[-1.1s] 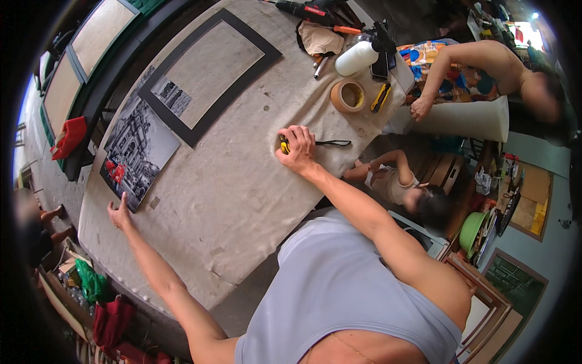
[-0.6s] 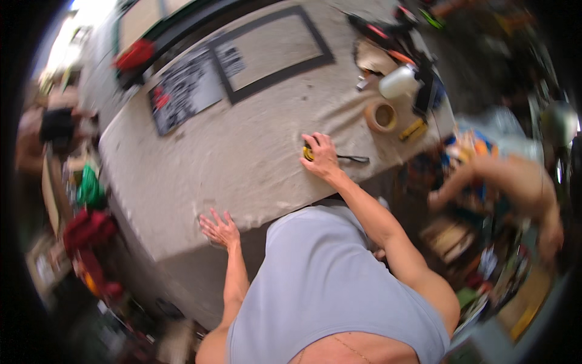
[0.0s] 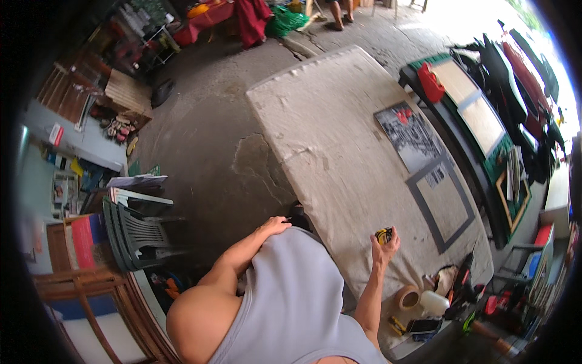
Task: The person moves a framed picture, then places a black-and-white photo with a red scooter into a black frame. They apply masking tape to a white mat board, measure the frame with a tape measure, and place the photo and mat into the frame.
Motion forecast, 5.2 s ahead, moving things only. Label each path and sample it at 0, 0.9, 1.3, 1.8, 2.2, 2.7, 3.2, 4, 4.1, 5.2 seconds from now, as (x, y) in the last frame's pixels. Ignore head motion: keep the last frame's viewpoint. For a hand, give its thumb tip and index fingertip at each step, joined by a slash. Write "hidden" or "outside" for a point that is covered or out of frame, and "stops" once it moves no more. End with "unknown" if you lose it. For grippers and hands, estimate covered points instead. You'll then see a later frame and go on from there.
yellow and black tape measure: (384, 236) (385, 224) stops
left hand: (292, 225)/(287, 222) (226, 176)/(226, 178) (223, 143)/(223, 146) (219, 95)/(218, 100) (234, 77)/(232, 79) (339, 31)/(338, 33) (422, 71)/(419, 72) (417, 60)/(417, 65) (419, 61)/(418, 65) (455, 79)/(456, 84)
right hand: (374, 238)/(394, 227) (286, 142)/(297, 134) (262, 77)/(267, 77) (277, 74)/(281, 75) (289, 65)/(293, 69) (361, 49)/(363, 54) (344, 54)/(340, 57) (351, 43)/(349, 44) (351, 43)/(349, 44) (434, 66)/(432, 66)

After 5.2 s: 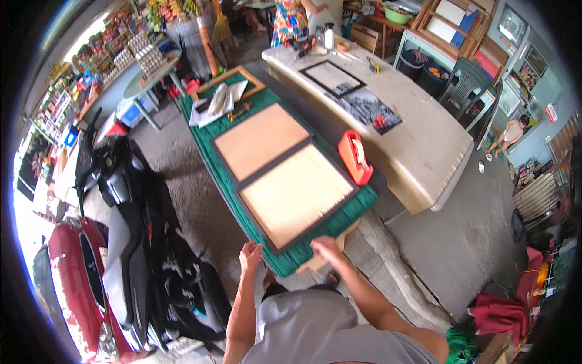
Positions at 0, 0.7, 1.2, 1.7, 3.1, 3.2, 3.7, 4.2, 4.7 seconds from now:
pale wood-grain backing board: (296, 195) (296, 195) (296, 195) (295, 192) (303, 154) (301, 154) (279, 180) (287, 195) (281, 194)
left hand: (260, 244)/(254, 242) (262, 222)/(263, 223) (256, 220)/(266, 217) (258, 223)/(268, 223) (252, 202)/(247, 208) (244, 184)/(237, 188) (236, 172)/(233, 177) (236, 169)/(235, 173) (234, 170)/(235, 166)
right hand: (313, 244)/(314, 245) (289, 247)/(293, 252) (272, 242)/(287, 240) (265, 233)/(264, 222) (316, 177)/(303, 162) (315, 180)/(302, 164) (275, 223)/(267, 211) (263, 235)/(261, 231) (258, 228)/(256, 221)

